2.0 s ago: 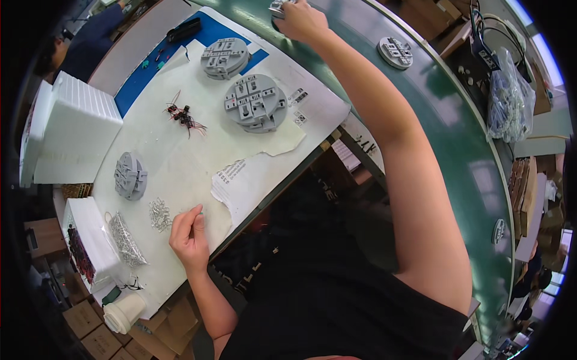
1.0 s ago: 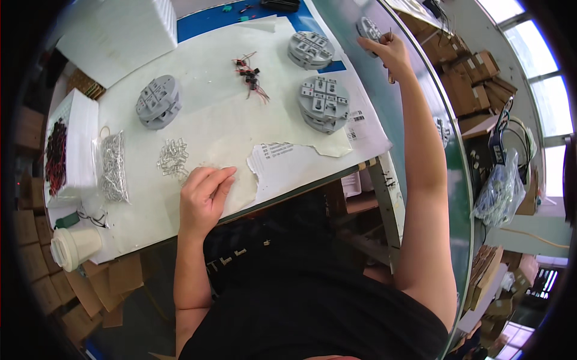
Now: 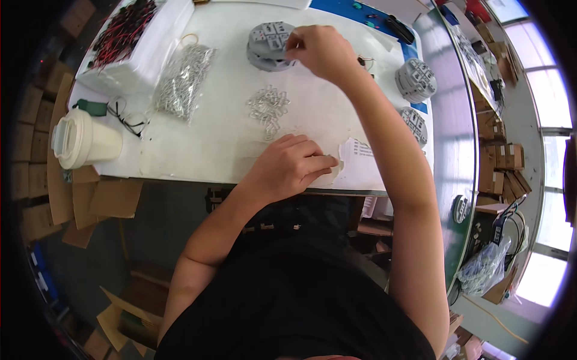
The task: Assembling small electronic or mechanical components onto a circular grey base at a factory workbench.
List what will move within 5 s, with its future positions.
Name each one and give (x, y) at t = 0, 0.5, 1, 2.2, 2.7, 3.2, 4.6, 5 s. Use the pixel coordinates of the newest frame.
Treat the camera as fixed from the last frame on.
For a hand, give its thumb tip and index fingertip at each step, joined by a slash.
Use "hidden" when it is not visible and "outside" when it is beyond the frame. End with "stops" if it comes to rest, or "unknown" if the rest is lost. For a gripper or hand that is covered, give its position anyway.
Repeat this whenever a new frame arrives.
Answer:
round grey plastic base: (271, 41) (323, 147) (325, 162) (326, 143) (323, 143) (324, 153) (331, 158) (331, 158)
slim metal hand tool: (409, 135) (361, 147) (255, 129) (354, 113) (345, 148) (339, 166) (407, 151) (396, 161)
small green terminal block: hidden (323, 166) (322, 167) (328, 158) (327, 156) (331, 127) hidden hidden
left hand: (325, 172)/(330, 162) (321, 183)/(333, 171) (316, 181)/(330, 172) (323, 175)/(332, 166) (323, 175)/(331, 166) (331, 135)/(331, 123) (355, 130)/(353, 134) (350, 143)/(349, 137)
right hand: (293, 55)/(294, 48) (359, 147)/(354, 140) (272, 130)/(262, 129) (335, 124)/(341, 126) (338, 143)/(336, 125) (342, 149)/(346, 134) (366, 134)/(368, 123) (358, 145)/(362, 135)

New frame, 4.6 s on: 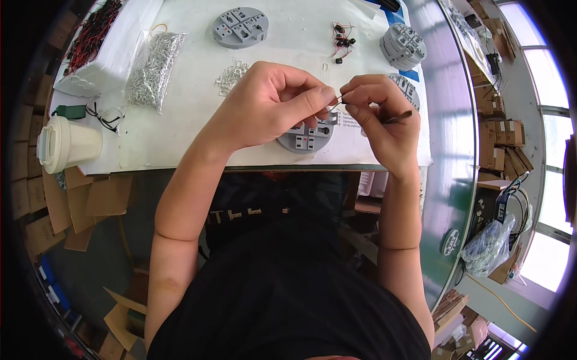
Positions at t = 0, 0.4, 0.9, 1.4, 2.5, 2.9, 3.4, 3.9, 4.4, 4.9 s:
round grey plastic base: (307, 129) (307, 129) (310, 121) (310, 121) (312, 129) (302, 114) stops
slim metal hand tool: (395, 118) (384, 131) hidden hidden (319, 178) (316, 164) (311, 146) (306, 126) (306, 126) (301, 123)
small green terminal block: hidden hidden (315, 99) (315, 98) (316, 118) (316, 127) (326, 125) hidden hidden hidden
small black buzzer with wires: (341, 98) (338, 107) (329, 130) (324, 130) hidden hidden hidden hidden hidden hidden
left hand: (331, 96)/(331, 103) (328, 113)/(328, 106) (317, 127)/(306, 124) (309, 127)/(297, 124) (305, 153)/(325, 99) (305, 152)/(309, 94) (298, 156)/(290, 87) stops
right hand: (347, 102)/(347, 89) (339, 115)/(342, 103) (339, 133)/(337, 121) (335, 136)/(334, 131) (333, 155)/(331, 141) (350, 75)/(353, 71) (327, 104)/(331, 104) (314, 128)/(326, 128) (318, 129)/(319, 125) (315, 131)/(314, 126)

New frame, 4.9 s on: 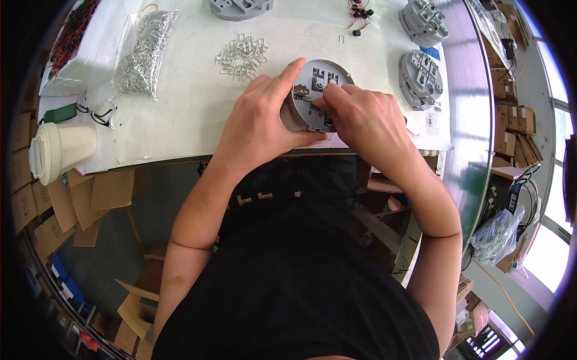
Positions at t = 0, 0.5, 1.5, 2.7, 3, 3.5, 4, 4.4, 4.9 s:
round grey plastic base: (319, 96) (319, 96) (317, 96) (500, 123) (487, 149) stops
round grey plastic base: (241, 6) (241, 6) (241, 6) (241, 6) (241, 6) outside (329, 104) stops
slim metal hand tool: (316, 101) (318, 101) hidden (482, 145) (458, 112) (317, 8) (356, 35) (365, 34) (359, 52)
small green terminal block: hidden hidden hidden hidden (312, 97) (293, 106) (317, 79) (307, 76) (313, 74)
left hand: (317, 136)/(303, 60) (317, 134)/(302, 61) (318, 136)/(303, 58) (297, 95)/(300, 87) (311, 113)/(314, 106) (300, 116)/(311, 105) (326, 128)/(335, 79) (321, 135)/(323, 78) (323, 134)/(327, 77)
right hand: (332, 109)/(330, 104) (335, 107)/(330, 101) (337, 97)/(326, 94) (494, 112)/(490, 113) (484, 90)/(484, 89) (297, 14)/(298, 7) (357, 41)/(346, 30) (351, 51)/(352, 45) (341, 72)/(348, 68)

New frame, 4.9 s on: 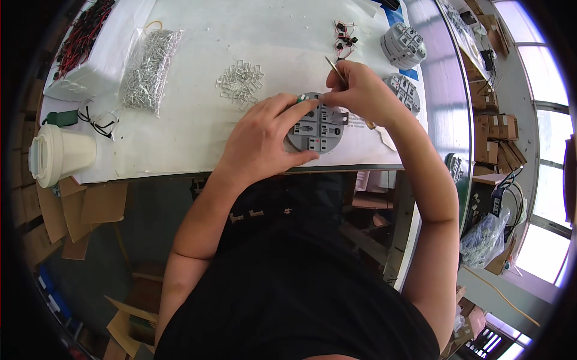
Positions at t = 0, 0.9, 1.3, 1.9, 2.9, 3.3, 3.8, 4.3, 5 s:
round grey plastic base: (316, 124) (323, 129) (325, 134) (320, 132) (320, 132) (316, 129) (315, 130) (324, 127) (309, 131)
slim metal hand tool: (342, 77) (319, 142) (323, 147) hidden hidden (340, 151) (343, 151) (335, 143) (322, 133)
small green terminal block: (301, 99) (315, 104) (321, 105) (330, 106) (330, 106) (327, 106) (329, 106) (330, 120) (330, 140)
small black buzzer with wires: hidden (342, 60) (342, 60) (355, 58) (342, 129) (331, 137) (330, 136) (335, 138) (346, 140)
left hand: (310, 153)/(313, 102) (313, 109)/(318, 94) (315, 111)/(322, 100) (323, 92)/(329, 64) (325, 123)/(323, 125) (312, 134)/(302, 133) (313, 150)/(323, 106) (306, 154)/(339, 94) (303, 167)/(293, 97)
right hand: (325, 96)/(332, 92) (317, 123)/(335, 128) (321, 125)/(334, 125) (354, 67)/(350, 56) (343, 131)/(346, 118) (339, 145)/(335, 136) (334, 151)/(334, 134) (347, 158)/(350, 141) (338, 140)/(336, 129)

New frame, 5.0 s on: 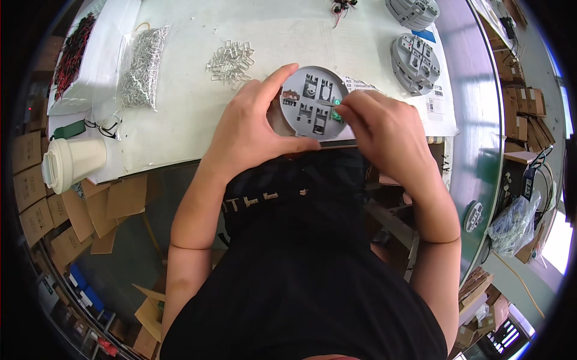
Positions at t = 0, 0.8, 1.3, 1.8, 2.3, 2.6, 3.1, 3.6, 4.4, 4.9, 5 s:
round grey plastic base: (313, 103) (333, 89) (348, 88) (310, 82) (311, 92) (311, 96) (311, 97) (311, 94) (307, 89) (395, 61) (465, 65)
slim metal hand tool: (330, 104) (406, 121) (408, 129) (332, 129) (312, 105) (308, 102) (301, 102) (302, 113) (303, 134) (433, 108) (437, 101)
small green terminal block: (337, 111) (353, 43) (376, 55) (329, 82) (331, 80) hidden hidden hidden (327, 93) hidden hidden
small green terminal block: hidden hidden hidden hidden hidden hidden hidden hidden (276, 88) (283, 97) (285, 99)
small black buzzer with wires: (351, 109) (367, 109) (374, 129) hidden hidden hidden hidden hidden hidden hidden hidden
left hand: (311, 143)/(291, 68) (338, 107)/(335, 81) (342, 143)/(320, 112) (308, 130)/(297, 43) (310, 129)/(293, 52) (307, 135)/(300, 56) (305, 133)/(302, 55) (307, 134)/(301, 58) (286, 113)/(273, 84) (319, 68)/(327, 51) (309, 82)/(319, 64)
right hand: (348, 111)/(345, 98) (370, 120)/(355, 93) (375, 150)/(357, 114) (336, 112)/(328, 85) (325, 110)/(333, 105) (331, 106)/(328, 103) (324, 107)/(323, 107) (333, 101)/(324, 97) (308, 130)/(307, 98) (422, 77)/(443, 54) (491, 79)/(493, 73)

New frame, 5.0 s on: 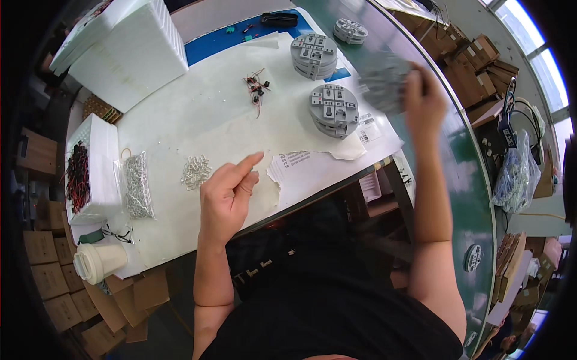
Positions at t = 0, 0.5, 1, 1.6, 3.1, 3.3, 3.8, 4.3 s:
round grey plastic base: (386, 83) (429, 176) stops
round grey plastic base: (334, 106) (334, 106) (268, 162) (267, 176) (267, 179) (265, 179) (267, 178) (275, 174)
slim metal hand tool: (360, 139) (382, 107) (306, 161) (222, 169) (294, 168) (292, 177) hidden hidden
small green terminal block: (246, 188) (253, 192) (236, 197) (253, 196) (247, 158) (247, 154) (249, 164) (266, 150)
left hand: (254, 172)/(256, 157) (262, 195)/(258, 184) (253, 211)/(247, 200) (267, 213)/(261, 196) (280, 200)/(259, 155) (279, 201)/(260, 154) (270, 191)/(250, 152) (267, 159)/(265, 148)
right hand: (412, 80)/(413, 72) (386, 108)/(388, 102) (306, 155)/(296, 154) (225, 169)/(219, 166) (288, 163)/(270, 150) (287, 165)/(271, 152) (284, 156)/(277, 139) (314, 137)/(315, 126)

